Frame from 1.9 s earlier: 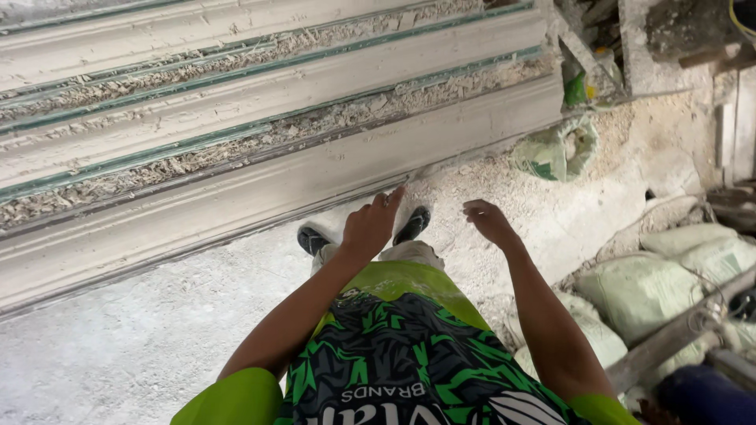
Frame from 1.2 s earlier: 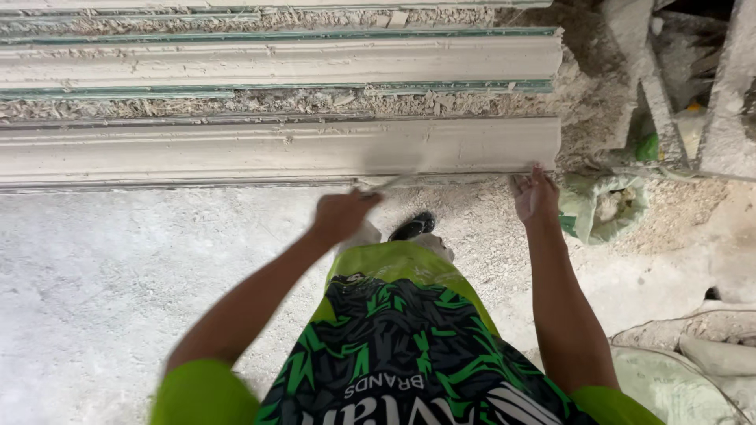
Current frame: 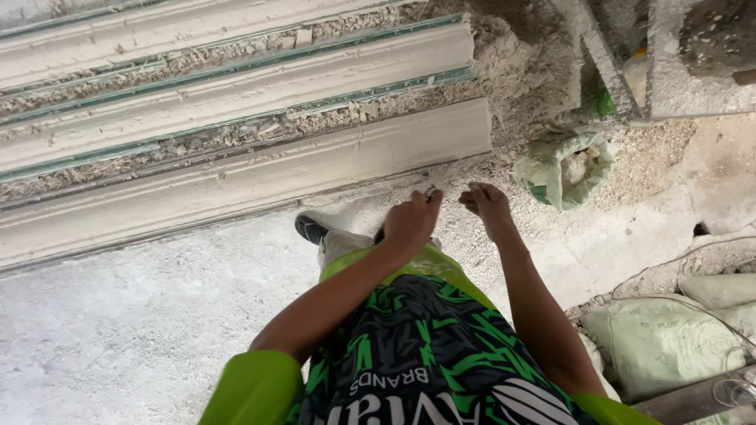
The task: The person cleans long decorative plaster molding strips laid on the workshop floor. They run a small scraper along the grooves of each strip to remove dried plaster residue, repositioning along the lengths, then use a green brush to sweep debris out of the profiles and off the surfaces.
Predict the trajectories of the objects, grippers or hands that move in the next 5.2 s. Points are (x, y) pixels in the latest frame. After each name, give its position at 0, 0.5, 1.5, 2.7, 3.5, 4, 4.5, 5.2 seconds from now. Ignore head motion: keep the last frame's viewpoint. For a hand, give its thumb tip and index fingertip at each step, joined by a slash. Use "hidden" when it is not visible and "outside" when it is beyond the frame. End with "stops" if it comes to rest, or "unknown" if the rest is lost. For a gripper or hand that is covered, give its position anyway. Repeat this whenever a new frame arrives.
small metal scraper: (431, 191) (439, 190) (460, 181) (270, 230) (388, 189) (439, 211) (314, 210) (411, 185)
long plaster molding strip with gray edges: (250, 183) (250, 183) (250, 183) (224, 181) (229, 180) (226, 191) (208, 203) (234, 200)
left hand: (428, 212)/(436, 191) (443, 206)/(448, 190) (438, 211)/(455, 186) (256, 252)/(265, 237) (372, 213)/(385, 195) (409, 234)/(428, 211) (296, 239)/(303, 220) (398, 211)/(406, 199)
right hand: (473, 183)/(467, 179) (492, 206)/(488, 199) (476, 191)/(470, 187) (503, 118)/(508, 122) (512, 116)/(515, 117) (495, 126)/(491, 125) (484, 140)/(472, 142) (509, 168)/(491, 163)

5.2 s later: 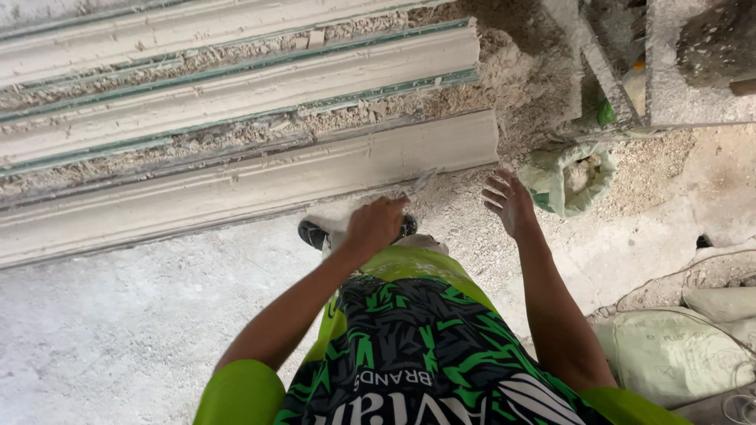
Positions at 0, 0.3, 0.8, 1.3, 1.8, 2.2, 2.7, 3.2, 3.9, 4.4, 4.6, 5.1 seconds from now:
small metal scraper: (417, 185) (470, 178) (497, 176) (385, 187) (336, 210) (306, 233) (252, 263) (85, 378) outside outside outside outside
left hand: (404, 210)/(412, 199) (465, 200)/(472, 190) (489, 195)/(492, 192) (378, 208)/(371, 175) (336, 234)/(316, 208) (310, 258)/(286, 241) (260, 284)/(236, 269) (118, 389)/(87, 390) outside outside outside outside
right hand: (513, 171)/(495, 167) (517, 169)/(491, 164) (517, 166)/(490, 162) (526, 149)/(496, 141) (517, 130)/(489, 118) (494, 147)/(486, 162) (430, 201)/(431, 197) (195, 261)/(207, 256) outside/(10, 306) outside outside outside

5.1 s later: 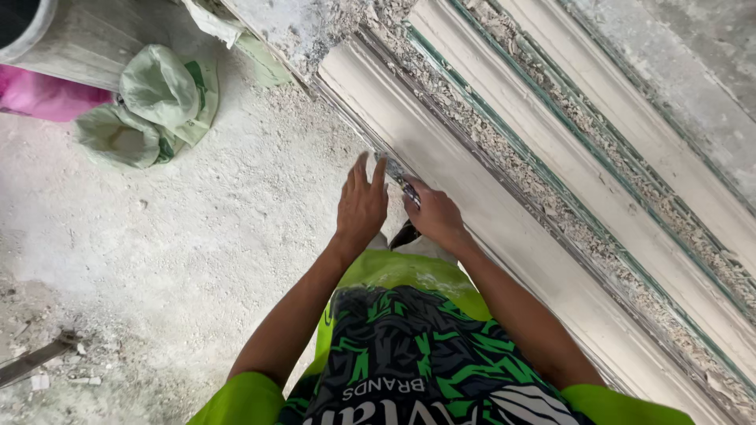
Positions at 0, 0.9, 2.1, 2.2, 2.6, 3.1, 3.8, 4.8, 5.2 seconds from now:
small metal scraper: (399, 179) (414, 196) (350, 129) (374, 142) (308, 101) (296, 77) (278, 55) (313, 100) (292, 77)
left hand: (382, 188)/(379, 159) (397, 187)/(396, 178) (342, 128)/(342, 108) (355, 141)/(360, 129) (312, 116)/(329, 123) (293, 87)/(283, 66) (270, 42)/(289, 84) (301, 126)/(296, 108) (263, 81)/(265, 63)
right hand: (404, 202)/(405, 176) (404, 197)/(410, 177) (348, 138)/(351, 115) (365, 148)/(366, 126) (311, 113)/(320, 97) (346, 166)/(355, 155) (346, 163)/(355, 159) (349, 163)/(355, 162) (364, 163)/(369, 162)

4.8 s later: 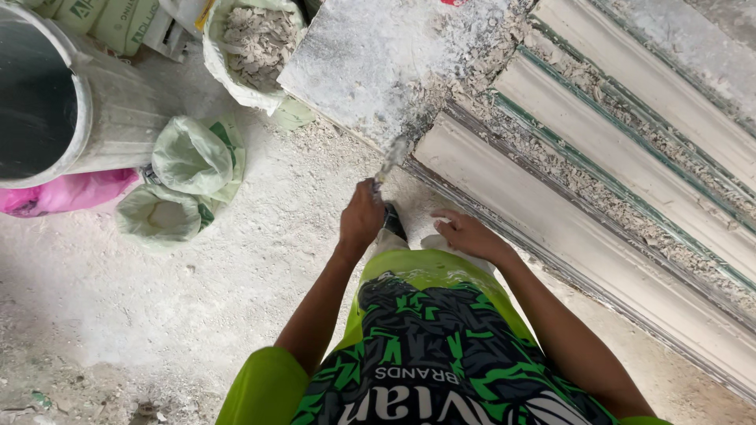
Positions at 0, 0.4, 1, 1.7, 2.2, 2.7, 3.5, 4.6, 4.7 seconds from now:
small metal scraper: (386, 168) (357, 146) (356, 116) (454, 196) (415, 161) (461, 188) (490, 215) (601, 296) (558, 272)
left hand: (379, 195)/(371, 178) (329, 155)/(329, 138) (330, 125)/(325, 106) (432, 209)/(439, 184) (402, 163)/(416, 154) (451, 182)/(464, 176) (476, 211)/(488, 205) (584, 288)/(606, 293) (533, 254)/(558, 267)
right hand: (436, 224)/(432, 215) (451, 222)/(447, 213) (445, 222)/(443, 214) (487, 263)/(479, 281) (545, 298)/(572, 304) (559, 289)/(590, 295) (551, 281)/(562, 287) (559, 297)/(552, 276) (560, 297)/(550, 280)

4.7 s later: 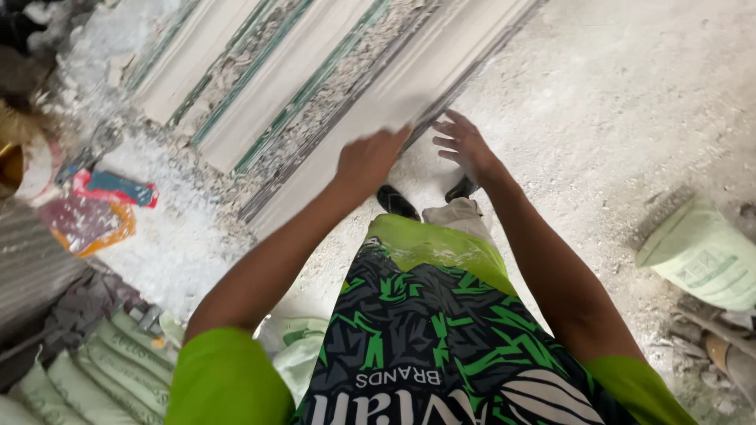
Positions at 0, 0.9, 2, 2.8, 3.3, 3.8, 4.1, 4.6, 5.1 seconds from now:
small metal scraper: (416, 124) (460, 81) (481, 43) (534, 0) outside (452, 104) (533, 20) (500, 52) outside
left hand: (392, 150)/(411, 122) (447, 103)/(456, 86) (466, 44)/(467, 40) (508, 35)/(520, 15) outside (423, 136)/(441, 106) (502, 55)/(513, 31) (462, 87)/(481, 56) outside
right hand: (449, 121)/(445, 106) (466, 107)/(447, 105) outside outside (566, 2)/outside (552, 14)/(526, 21) outside/(539, 8) outside outside

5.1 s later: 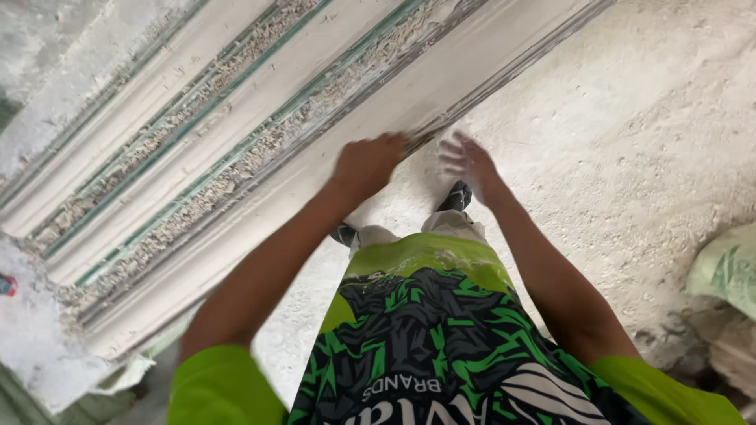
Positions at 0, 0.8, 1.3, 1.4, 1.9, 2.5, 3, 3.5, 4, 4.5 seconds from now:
small metal scraper: (416, 138) (377, 162) (479, 88) (441, 118) (433, 113) (432, 113) (528, 45) (332, 207) (526, 59) (550, 44)
left hand: (386, 159)/(399, 138) (356, 179)/(369, 159) (453, 111)/(475, 83) (411, 136)/(432, 118) (417, 129)/(424, 117) (422, 124)/(423, 109) (504, 59)/(522, 40) (299, 235)/(323, 210) (488, 85)/(510, 57) (523, 65)/(536, 44)
right hand: (468, 134)/(450, 131) (461, 125)/(453, 121) (464, 136)/(459, 121) (476, 138)/(469, 124) (510, 88)/(494, 91) (539, 64)/(514, 70) (536, 78)/(516, 71) (496, 96)/(483, 93) (543, 96)/(528, 95) (617, 71)/(603, 69)

